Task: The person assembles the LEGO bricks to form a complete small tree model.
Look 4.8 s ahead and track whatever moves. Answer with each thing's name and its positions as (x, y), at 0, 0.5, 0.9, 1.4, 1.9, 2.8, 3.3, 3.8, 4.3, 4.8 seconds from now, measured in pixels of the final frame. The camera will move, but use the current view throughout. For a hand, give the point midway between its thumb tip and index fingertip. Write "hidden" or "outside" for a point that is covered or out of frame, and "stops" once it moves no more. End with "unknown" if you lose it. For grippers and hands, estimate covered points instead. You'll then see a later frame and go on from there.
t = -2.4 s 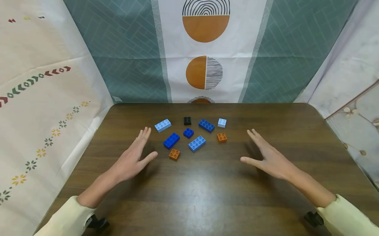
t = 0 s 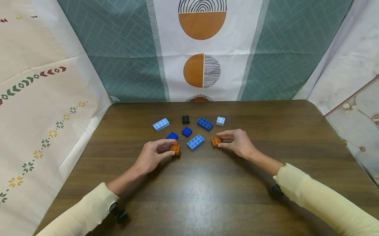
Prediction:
orange square brick: (175, 149) (188, 145) (201, 148) (204, 151) stops
orange square brick: (216, 142) (210, 149) (208, 153) (207, 156) stops
black square brick: (185, 119) (185, 119) (185, 119) (185, 119) (185, 119) (185, 119) (185, 119) (186, 119) (195, 126) (203, 142)
left hand: (173, 148) (187, 144) (199, 148) (204, 151) (205, 152) (196, 125) (183, 114) (184, 117) (193, 126) (201, 143)
right hand: (216, 141) (209, 149) (206, 152) stops

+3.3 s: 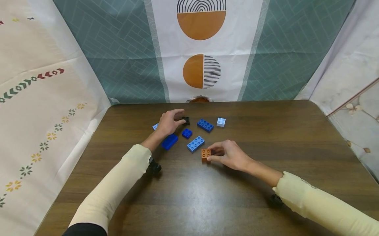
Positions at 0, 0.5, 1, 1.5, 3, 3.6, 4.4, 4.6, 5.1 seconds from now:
black square brick: (186, 121) (186, 120) (195, 128) (203, 145) (206, 152) stops
left hand: (183, 115) (184, 119) (192, 128) (201, 145) (204, 153) (204, 153) (187, 138) (174, 137) (169, 140)

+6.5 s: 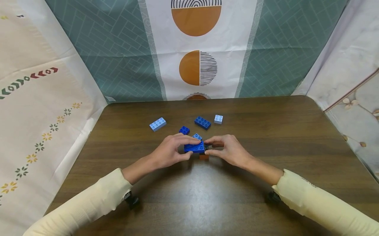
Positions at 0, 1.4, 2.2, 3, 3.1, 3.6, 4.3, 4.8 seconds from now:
dark blue long brick: (203, 123) (203, 123) (203, 123) (203, 122) (203, 123) (207, 130) (215, 140) (214, 146)
right hand: (202, 148) (203, 136) (202, 121) (199, 120) (199, 121) (203, 129) (211, 140) (208, 146)

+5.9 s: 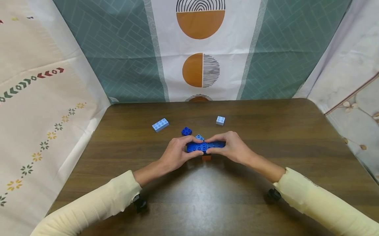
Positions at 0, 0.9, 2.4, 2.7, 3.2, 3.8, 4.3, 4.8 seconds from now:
sky blue long brick: (199, 138) (199, 138) (195, 139) (192, 132) (199, 140) (201, 143) stops
left hand: (201, 148) (200, 144) (190, 140) (188, 134) (193, 141) (196, 145) stops

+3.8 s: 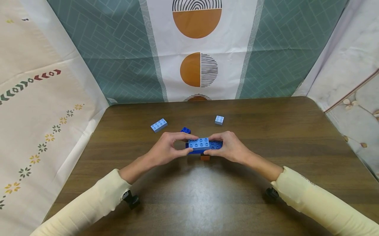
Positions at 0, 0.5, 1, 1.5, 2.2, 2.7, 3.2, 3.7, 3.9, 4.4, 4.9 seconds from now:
right hand: (203, 147) (202, 143) (203, 144) (203, 144) (202, 145) (202, 145) (202, 145) (204, 140) (211, 119) (218, 111) (216, 118)

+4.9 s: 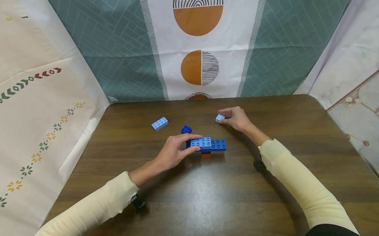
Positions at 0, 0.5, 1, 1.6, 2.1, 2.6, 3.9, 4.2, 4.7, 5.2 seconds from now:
pale blue square brick: (220, 119) (221, 121) (221, 130) (217, 142) stops
left hand: (199, 143) (199, 143) (199, 143) (199, 143) (199, 144) (200, 144) (195, 138) (179, 125) (154, 120) (155, 123)
right hand: (217, 116) (218, 119) (217, 129) (212, 141) (212, 142) (212, 143) (208, 144) stops

